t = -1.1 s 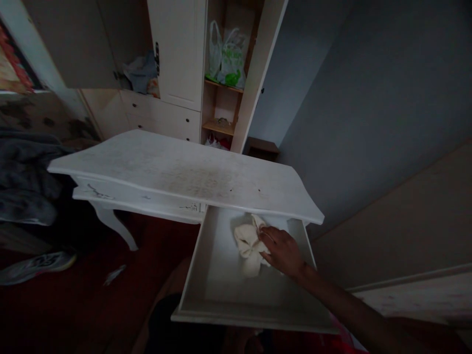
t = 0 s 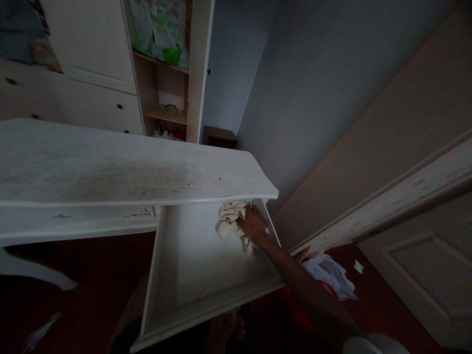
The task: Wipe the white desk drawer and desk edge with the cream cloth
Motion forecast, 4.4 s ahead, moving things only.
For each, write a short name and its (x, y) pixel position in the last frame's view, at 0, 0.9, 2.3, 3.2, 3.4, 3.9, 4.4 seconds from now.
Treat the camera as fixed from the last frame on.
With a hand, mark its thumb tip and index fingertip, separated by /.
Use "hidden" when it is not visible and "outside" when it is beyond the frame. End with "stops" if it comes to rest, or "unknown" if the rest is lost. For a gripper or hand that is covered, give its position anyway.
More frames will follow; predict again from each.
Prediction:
cream cloth: (235, 223) (235, 222) (208, 230) (183, 242) (183, 248) (186, 246) (187, 269)
left hand: (230, 312)/(240, 312) (234, 315)/(240, 324) (233, 307)/(241, 315) (235, 307)/(240, 312) (237, 308)/(240, 312) (237, 301)/(242, 304) unknown
right hand: (239, 217)/(247, 205) (240, 216)/(244, 208) (211, 221)/(214, 210) (177, 225)/(171, 211) (172, 229)/(168, 214) (168, 231)/(170, 226) (171, 254)/(165, 239)

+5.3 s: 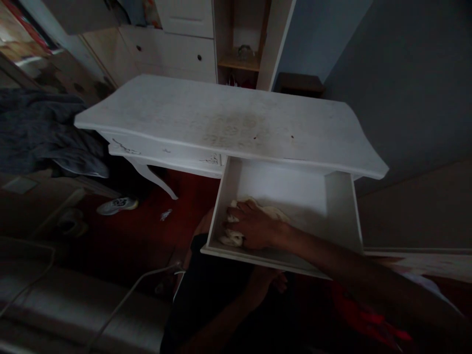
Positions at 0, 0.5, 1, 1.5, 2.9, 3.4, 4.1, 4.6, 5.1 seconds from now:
cream cloth: (240, 226) (239, 208) (251, 195) (224, 195) (314, 256) (318, 235) (316, 214) (314, 210) (312, 221)
left hand: (282, 266)/(283, 275) (281, 266)/(284, 281) (281, 267)/(283, 276) (279, 266)/(285, 268) (278, 266)/(279, 270) (278, 266)/(277, 267) stops
right hand: (239, 241)/(224, 228) (234, 199)/(232, 188) (259, 183)/(250, 165) (228, 180)/(216, 166) (342, 285)/(314, 258) (344, 231)/(326, 223) (337, 204)/(338, 181) (333, 192)/(349, 173) (340, 214)/(348, 188)

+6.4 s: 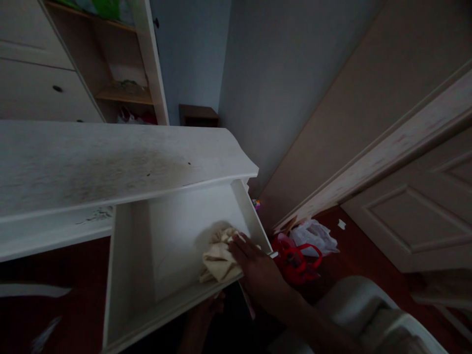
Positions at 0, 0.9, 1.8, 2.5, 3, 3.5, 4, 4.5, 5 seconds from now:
cream cloth: (223, 255) (208, 259) (146, 274) (123, 337) (203, 264) (211, 237) (226, 225) (227, 222) (225, 215)
left hand: (216, 291)/(215, 288) (217, 296)/(221, 297) (218, 296)/(224, 295) (210, 298)/(221, 300) (216, 297)/(223, 295) stops
right hand: (244, 262)/(226, 245) (219, 253)/(209, 241) (151, 262)/(139, 256) (132, 331)/(90, 351) (214, 253)/(194, 252) (223, 248)/(209, 228) (227, 220)/(233, 209) (228, 210)/(220, 200) (227, 197)/(227, 193)

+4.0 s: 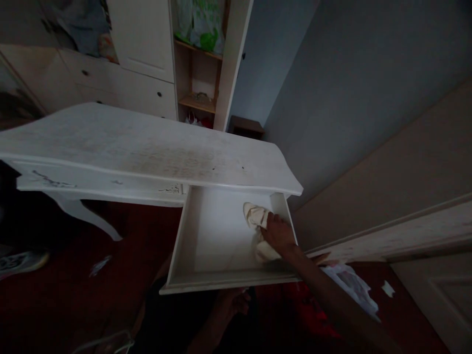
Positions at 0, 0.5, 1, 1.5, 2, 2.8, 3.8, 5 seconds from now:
cream cloth: (260, 230) (261, 228) (260, 221) (264, 220) (238, 228) (214, 227) (208, 256) (252, 252)
right hand: (263, 226)/(270, 218) (265, 217)/(259, 206) (266, 205)/(266, 202) (263, 204)/(264, 202) (233, 210)/(233, 200) (200, 211)/(194, 206) (200, 266)/(188, 272) (279, 262)/(259, 230)

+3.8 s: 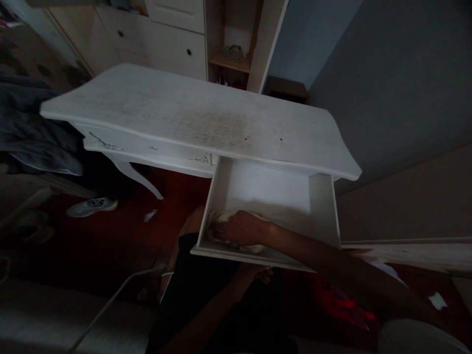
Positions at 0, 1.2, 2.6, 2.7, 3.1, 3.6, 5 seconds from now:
cream cloth: (233, 228) (279, 232) (279, 222) (280, 222) (278, 209) (276, 206) (242, 220)
right hand: (225, 235)/(214, 238) (308, 249)/(290, 213) (292, 216)/(290, 202) (293, 210)/(296, 199) (291, 190)/(298, 183) (287, 186)/(291, 178) (225, 207)/(217, 201)

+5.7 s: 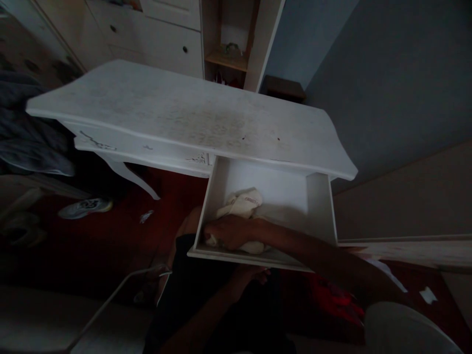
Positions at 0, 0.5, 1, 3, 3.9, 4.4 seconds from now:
cream cloth: (239, 214) (241, 215) (300, 221) (228, 199) (227, 228) (268, 237)
left hand: (266, 266)/(267, 272) (267, 266)/(267, 272) (266, 266)/(266, 268) (259, 253)/(262, 250) (265, 264)/(266, 268) (265, 265)/(266, 268)
right hand: (222, 245)/(207, 242) (230, 245)/(211, 242) (287, 246)/(274, 249) (226, 193)/(221, 165) (232, 236)/(211, 232) (269, 245)/(254, 237)

